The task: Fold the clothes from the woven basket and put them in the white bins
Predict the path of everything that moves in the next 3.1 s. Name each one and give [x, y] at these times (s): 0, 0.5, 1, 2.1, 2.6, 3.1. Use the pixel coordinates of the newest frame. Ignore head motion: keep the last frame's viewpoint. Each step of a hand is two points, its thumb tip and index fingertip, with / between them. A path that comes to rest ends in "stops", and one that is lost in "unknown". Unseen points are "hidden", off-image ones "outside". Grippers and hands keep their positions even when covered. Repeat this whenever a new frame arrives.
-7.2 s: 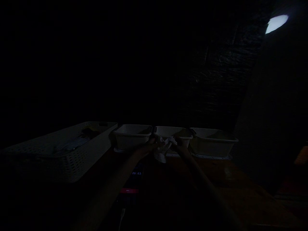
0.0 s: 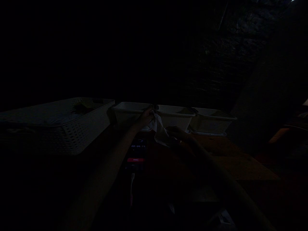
small white garment: [161, 131] [158, 125] [164, 120] [167, 122] [172, 122] [170, 132]
left hand: [155, 116]/[155, 113] [147, 109]/[147, 108] [147, 110]/[147, 108] [145, 113]/[147, 112] [152, 113]/[152, 112] [162, 123]/[162, 121]

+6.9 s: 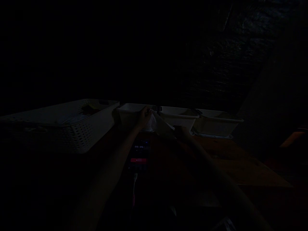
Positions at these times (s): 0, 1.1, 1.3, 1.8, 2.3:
left hand: [152, 111]/[152, 113] [144, 108]/[146, 108] [144, 108]/[145, 108] [145, 108]/[146, 109] [149, 110]/[150, 112]

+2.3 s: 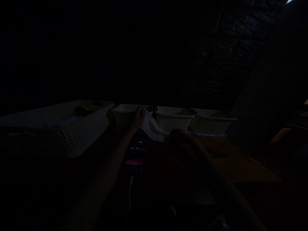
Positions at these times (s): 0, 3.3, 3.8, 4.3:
left hand: [145, 111]/[145, 112] [140, 110]/[140, 111] [139, 110]/[140, 110] [137, 109]/[137, 109]
right hand: [171, 136]/[173, 138] [168, 132]/[167, 132] [164, 131]/[163, 130] [173, 124]/[171, 124]

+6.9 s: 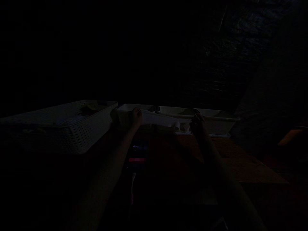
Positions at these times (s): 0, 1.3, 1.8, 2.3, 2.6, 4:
small white garment: [163, 121] [156, 127] [155, 127] [158, 123] [158, 121] [161, 120]
left hand: [142, 110]/[141, 110] [146, 113]/[147, 114] [145, 112]/[146, 114] [140, 109]/[141, 110] stops

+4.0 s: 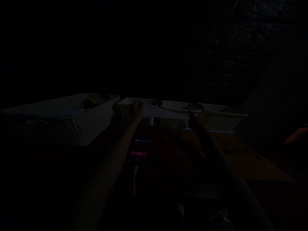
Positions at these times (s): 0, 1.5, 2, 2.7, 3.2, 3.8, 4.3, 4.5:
small white garment: [163, 114] [159, 117] [158, 118] [166, 116] [159, 122] [166, 130] [172, 124] [171, 124]
left hand: [143, 102]/[143, 103] [145, 102]/[146, 103] [145, 102]/[145, 103] [146, 104]/[146, 105] [151, 106]/[151, 107] [170, 123]/[169, 119] [167, 120]/[166, 120] [166, 117]/[164, 116]

